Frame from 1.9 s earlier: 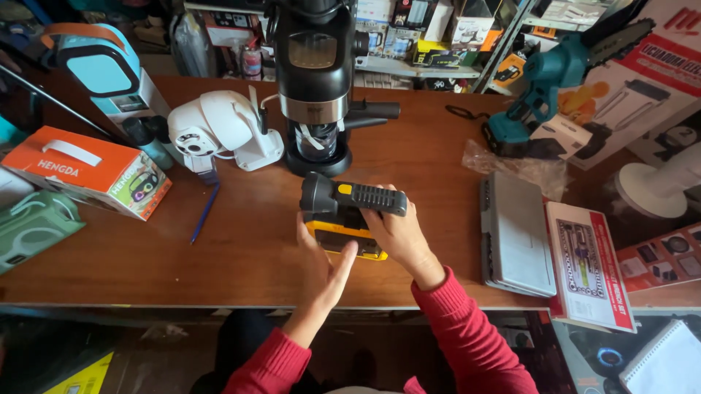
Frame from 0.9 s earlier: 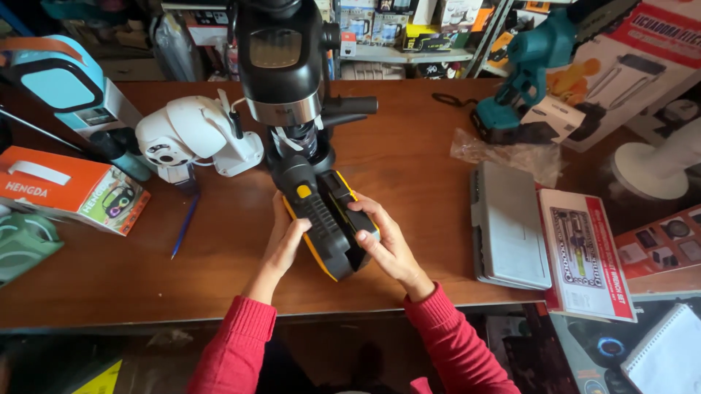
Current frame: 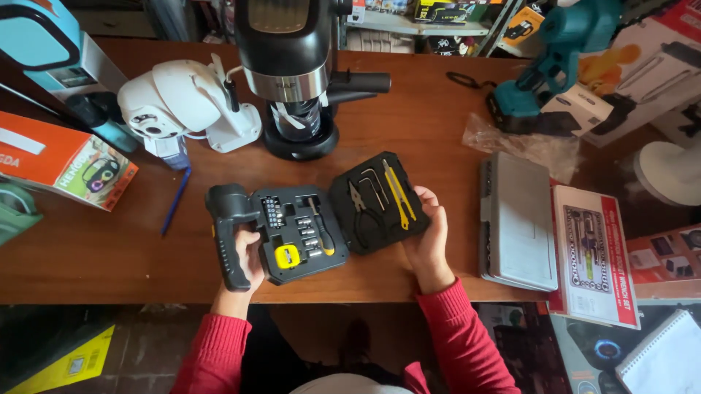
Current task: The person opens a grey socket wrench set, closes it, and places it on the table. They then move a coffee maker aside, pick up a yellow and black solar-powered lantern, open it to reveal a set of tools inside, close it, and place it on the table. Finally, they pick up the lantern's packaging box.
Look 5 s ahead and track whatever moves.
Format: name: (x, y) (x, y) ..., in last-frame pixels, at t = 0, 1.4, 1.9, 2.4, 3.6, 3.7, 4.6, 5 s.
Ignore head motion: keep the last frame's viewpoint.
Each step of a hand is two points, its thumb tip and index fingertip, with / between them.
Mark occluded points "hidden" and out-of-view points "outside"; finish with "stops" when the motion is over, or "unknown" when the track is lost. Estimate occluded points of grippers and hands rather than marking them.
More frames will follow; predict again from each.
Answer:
yellow and black lantern toolbox: (323, 222) (317, 222) (316, 224) (317, 219) (314, 218) (311, 218) (306, 218) (280, 222)
right hand: (423, 206)/(416, 191) (427, 215)/(421, 194) (427, 215)/(422, 196) (426, 214)/(422, 194) (415, 214)/(418, 181) (411, 216)/(417, 177) (386, 233)/(401, 182) (321, 248)/(344, 180)

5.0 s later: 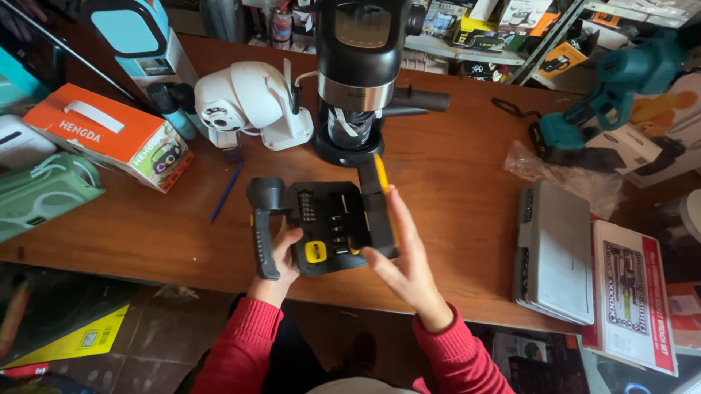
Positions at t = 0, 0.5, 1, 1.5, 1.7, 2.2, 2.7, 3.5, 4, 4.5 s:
yellow and black lantern toolbox: (326, 222) (330, 220) (333, 219) (370, 224) stops
left hand: (300, 229)/(296, 195) (303, 230)/(316, 194) (325, 239)/(334, 206) (356, 257)/(345, 201) (362, 256)/(344, 207) stops
right hand: (365, 251)/(396, 190) (316, 271)/(328, 210) (335, 260)/(357, 232) (388, 263)/(399, 217) (383, 255)/(398, 198) (372, 243)/(384, 201) (369, 242)/(384, 202) (360, 248)/(376, 205) (360, 245)/(372, 213) (364, 246)/(373, 221)

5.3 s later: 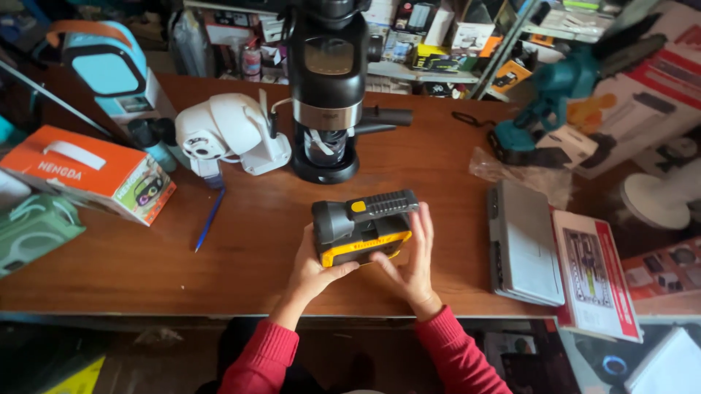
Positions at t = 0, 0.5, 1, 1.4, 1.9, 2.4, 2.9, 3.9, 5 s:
left hand: (359, 265)/(329, 222) (360, 269)/(328, 225) (361, 273)/(326, 226) (366, 262)/(330, 231) (369, 263)/(327, 223) (347, 255)/(330, 227) (331, 250)/(327, 230) (335, 254)/(333, 237) (334, 255)/(331, 236)
right hand: (371, 256)/(414, 216) (338, 252)/(327, 205) (326, 264)/(330, 209) (297, 246)/(306, 218) (366, 176)/(358, 159) (406, 254)/(402, 231) (391, 280)/(398, 233) (394, 278)/(402, 237) (389, 286)/(402, 236)

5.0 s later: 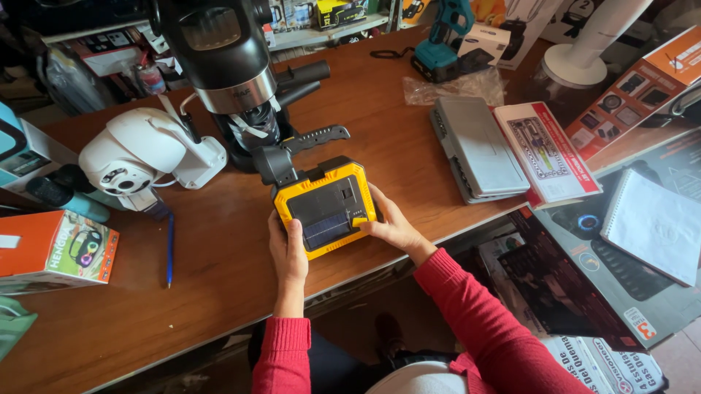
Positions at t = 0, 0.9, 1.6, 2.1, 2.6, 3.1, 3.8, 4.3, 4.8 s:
left hand: (295, 220)/(286, 206) (295, 219)/(287, 205) (295, 219)/(288, 206) (295, 221)/(287, 205) (295, 222)/(287, 207) (294, 221)/(287, 207) (294, 221)/(286, 207) (295, 221)/(288, 206) (312, 230)/(284, 209)

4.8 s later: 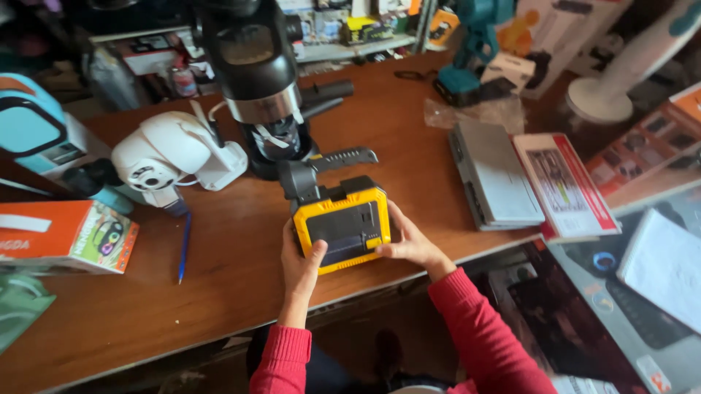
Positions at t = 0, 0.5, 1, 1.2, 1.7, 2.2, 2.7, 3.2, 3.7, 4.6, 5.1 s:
yellow and black lantern toolbox: (340, 219) (351, 218) (346, 218) (326, 224) (296, 241) (321, 238) (325, 239) (322, 239) (322, 239) (323, 239) (339, 244)
left hand: (326, 240)/(299, 216) (342, 249)/(315, 218) (395, 279)/(331, 239) (373, 270)/(308, 240) (295, 269)/(254, 251) (298, 245)/(281, 231) (324, 251)/(284, 237) (318, 255)/(281, 239) (333, 282)/(275, 237) (334, 286)/(272, 240) (335, 292)/(289, 230)
right hand: (374, 250)/(372, 195) (375, 252)/(378, 208) (361, 267)/(378, 226) (345, 314)/(348, 245) (347, 250)/(348, 201) (352, 229)/(340, 212) (357, 223)/(347, 209) (356, 223)/(346, 209) (355, 225)/(345, 210) (356, 224)/(346, 209) (370, 254)/(354, 216)

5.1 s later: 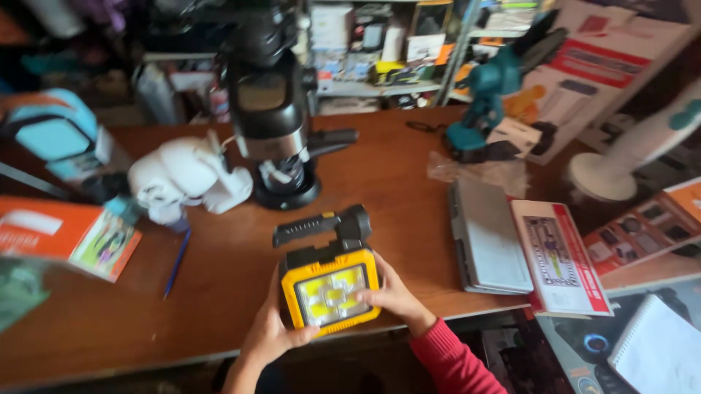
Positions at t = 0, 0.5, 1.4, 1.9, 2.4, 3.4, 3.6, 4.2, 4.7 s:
yellow and black lantern toolbox: (330, 280) (394, 249) (348, 242) (345, 247) (343, 252) (347, 251) stops
left hand: (318, 327)/(284, 259) (358, 295)/(342, 248) (363, 294)/(326, 232) (349, 294)/(325, 233) (339, 297)/(328, 236) (350, 289)/(332, 237) (352, 284)/(332, 237) stops
right hand: (357, 296)/(349, 254) (407, 276)/(420, 236) (330, 324)/(373, 272) (369, 254)/(370, 218) (349, 256)/(344, 244) (352, 286)/(348, 255) (352, 289)/(350, 257) stops

